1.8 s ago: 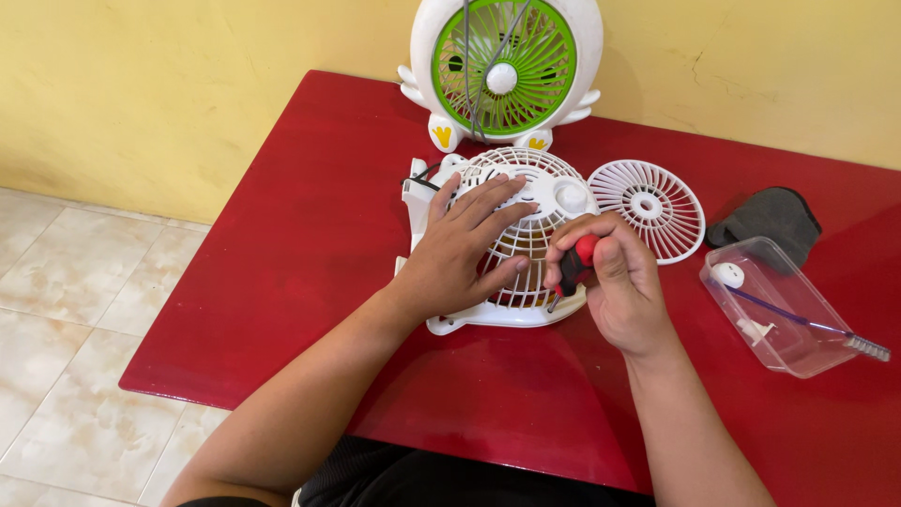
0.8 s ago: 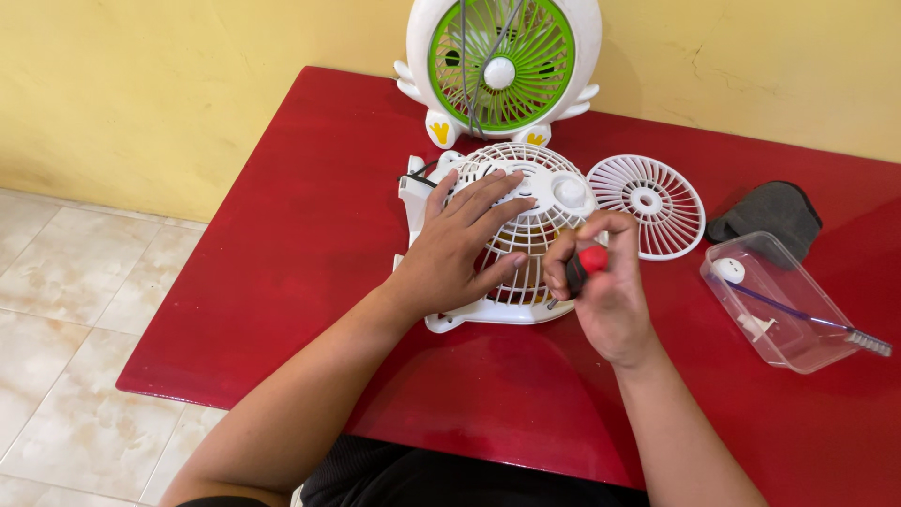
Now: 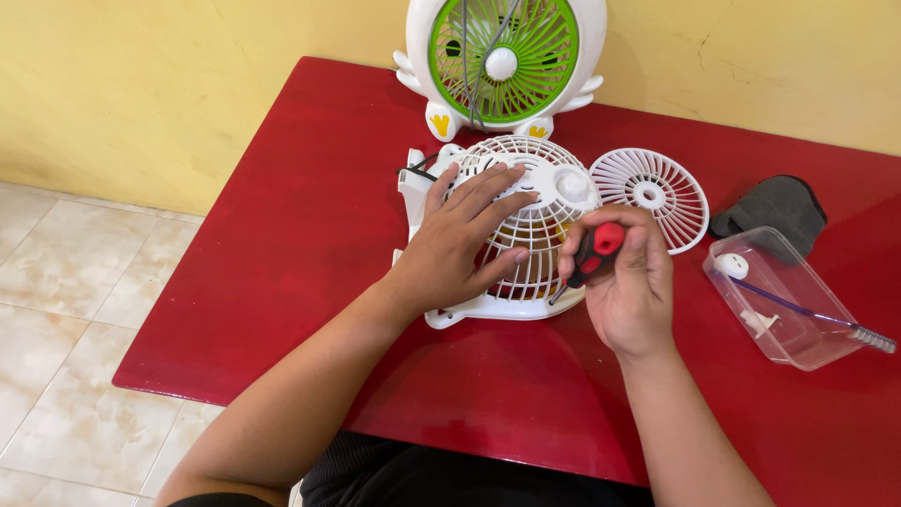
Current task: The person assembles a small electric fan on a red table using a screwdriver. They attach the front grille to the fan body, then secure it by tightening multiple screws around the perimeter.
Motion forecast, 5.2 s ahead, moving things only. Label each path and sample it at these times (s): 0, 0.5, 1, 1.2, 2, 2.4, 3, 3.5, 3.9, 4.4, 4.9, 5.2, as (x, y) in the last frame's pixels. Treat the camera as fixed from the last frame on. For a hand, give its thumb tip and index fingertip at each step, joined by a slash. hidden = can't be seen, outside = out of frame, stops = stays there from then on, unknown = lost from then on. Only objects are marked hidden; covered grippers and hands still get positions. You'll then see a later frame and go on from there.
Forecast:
red and black screwdriver: (588, 258) (579, 261) (580, 259) (576, 267) (582, 257) (596, 258) (578, 267) (565, 268) (568, 266) (560, 258) stops
left hand: (522, 257)/(532, 198) (523, 261)/(532, 200) (524, 256)/(534, 195) (525, 256)/(533, 195) (524, 256)/(533, 196) (523, 262)/(534, 200) (518, 267)/(523, 204) (514, 271)/(519, 209) stops
right hand: (643, 234)/(593, 228) (597, 251)/(593, 232) (585, 267)/(570, 235) (576, 263)/(579, 229) (577, 274)/(554, 224) (596, 275)/(578, 226) (592, 284)/(580, 247) (575, 278)/(548, 243) (588, 269)/(561, 235) (582, 263)/(571, 232) (594, 252)/(582, 231) (586, 254)/(568, 226)

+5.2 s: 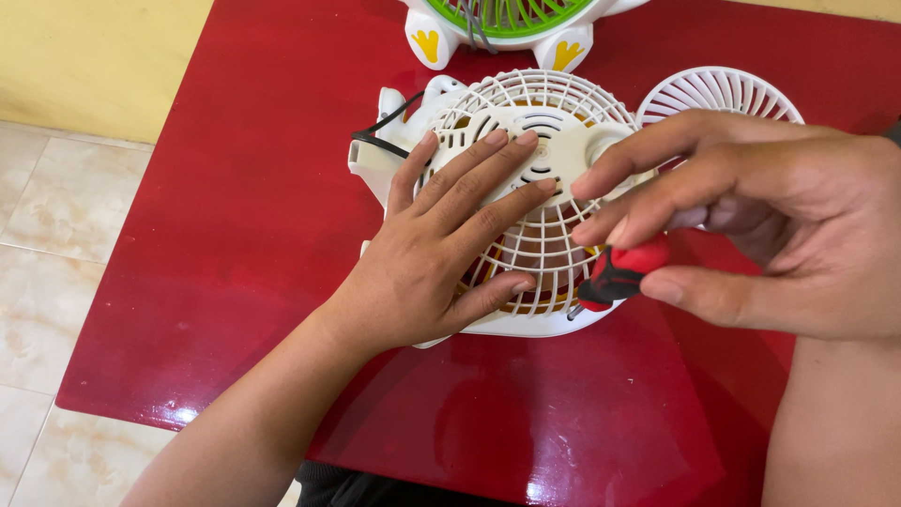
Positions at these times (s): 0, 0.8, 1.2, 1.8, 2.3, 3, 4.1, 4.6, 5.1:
red and black screwdriver: (617, 276) (614, 280) (657, 267) (651, 292) (633, 294) (614, 302) (629, 293) (617, 297) (630, 290)
right hand: (660, 272)/(631, 228) (657, 278)/(614, 248) (618, 275)/(644, 203) (660, 310)/(646, 255) (636, 317)/(623, 266) (641, 344)/(595, 266) (692, 280)/(648, 265) (662, 308)/(609, 256) (707, 281)/(663, 260)

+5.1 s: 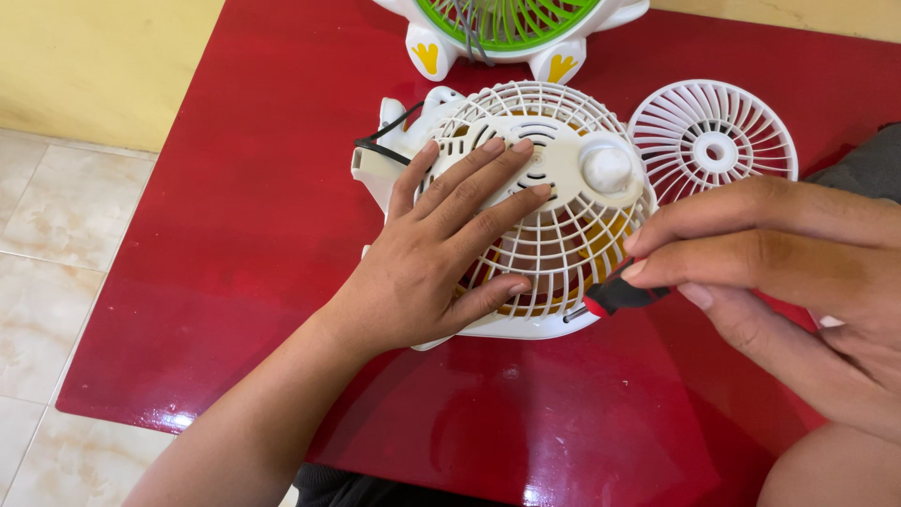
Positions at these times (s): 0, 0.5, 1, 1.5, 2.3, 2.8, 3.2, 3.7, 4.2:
red and black screwdriver: (619, 293) (623, 295) (624, 300) (593, 302) (610, 293) (589, 305) (599, 298) (620, 274) (629, 305)
right hand: (693, 285)/(650, 264) (696, 296)/(662, 275) (698, 306)/(667, 280) (637, 315)/(613, 274) (656, 305)/(606, 252) (646, 316)/(608, 297) (648, 304)/(604, 271) (606, 311)/(587, 221) (642, 326)/(618, 285)

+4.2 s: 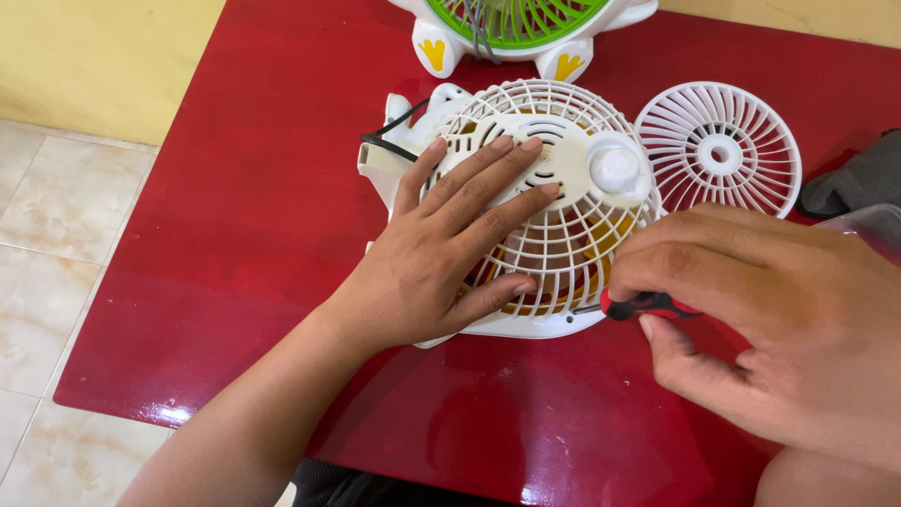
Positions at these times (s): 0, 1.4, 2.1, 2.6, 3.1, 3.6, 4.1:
white and yellow electric fan: (531, 210) (546, 203) (628, 119) (593, 75) (539, 125) (483, 162) (438, 145)
red and black screwdriver: (633, 303) (718, 273) (792, 231) (788, 243) (775, 258) (695, 254) (723, 232)
left hand: (536, 288)/(551, 189) (447, 145)/(438, 153) (481, 203)/(461, 127) (411, 125)/(410, 67) (378, 98)/(390, 55) (439, 214)/(354, 47) (348, 164)/(287, 51)
right hand: (645, 324)/(622, 283) (658, 253)/(674, 198) (736, 216)/(860, 138) (716, 208)/(826, 124) (676, 222)/(789, 130) (581, 267)/(649, 173) (623, 229)/(698, 100)

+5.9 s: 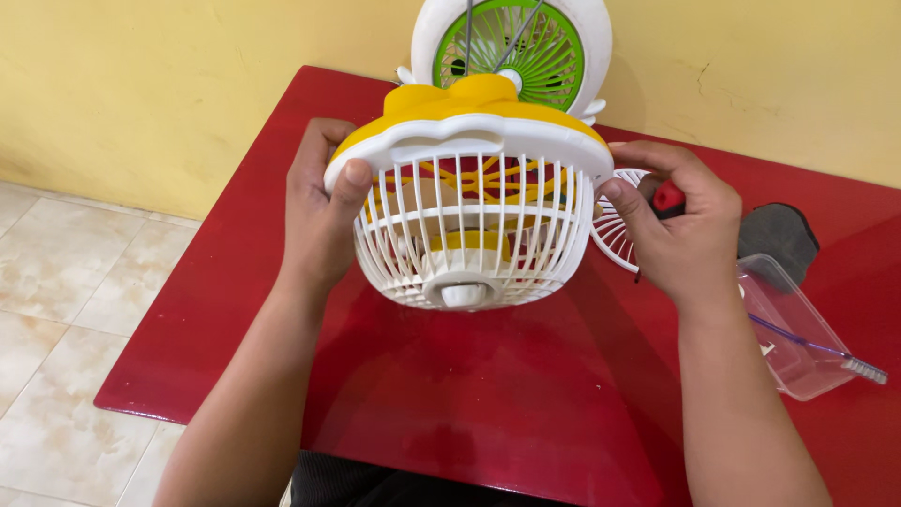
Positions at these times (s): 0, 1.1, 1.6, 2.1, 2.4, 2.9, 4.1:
white and yellow electric fan: (472, 197) (442, 197) (449, 194) (452, 193) (450, 192) (455, 199) (475, 190)
red and black screwdriver: (663, 201) (703, 180) (700, 206) (654, 215) (636, 212) (642, 209) (642, 193)
left hand: (359, 167)/(363, 162) (352, 87)/(373, 146) (344, 101)/(367, 153) (348, 104)/(374, 87) (347, 108)/(374, 87) (367, 106)/(379, 79) (493, 76)/(509, 63)
right hand: (604, 183)/(619, 151) (668, 176)/(689, 149) (711, 229)/(734, 195) (661, 224)/(698, 234) (642, 217)/(676, 224) (639, 210)/(673, 211) (642, 206)/(665, 194)

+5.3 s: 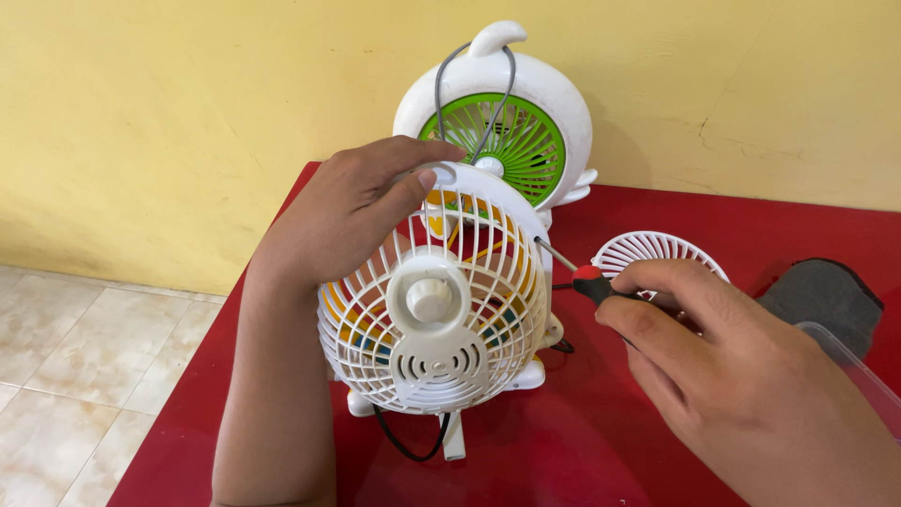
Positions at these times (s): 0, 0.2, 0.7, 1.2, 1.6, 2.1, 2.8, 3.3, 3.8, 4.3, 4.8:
white and yellow electric fan: (436, 293) (437, 293) (437, 294) (436, 296) (437, 298) (438, 302) (454, 314) (479, 318) (510, 308) stops
red and black screwdriver: (595, 284) (600, 286) (589, 279) (586, 283) (602, 275) (641, 269) (613, 252) (581, 231) (551, 217) (571, 211) (559, 210)
left hand: (434, 173)/(457, 152) (433, 174)/(456, 153) (433, 174)/(456, 152) (432, 186)/(455, 154) (429, 187)/(455, 155) (430, 191)/(460, 157) (417, 190)/(447, 172) (453, 179)/(491, 168) (478, 172)/(512, 162) (483, 175)/(520, 167) (484, 179)/(521, 166)
right hand: (629, 347)/(618, 309) (639, 347)/(626, 306) (612, 346)/(602, 300) (609, 357)/(597, 303) (620, 320)/(629, 283) (681, 315)/(678, 290) (650, 278)/(690, 250) (606, 258)/(649, 234) (569, 244)/(582, 227) (589, 236)/(602, 216) (569, 252)/(589, 225)

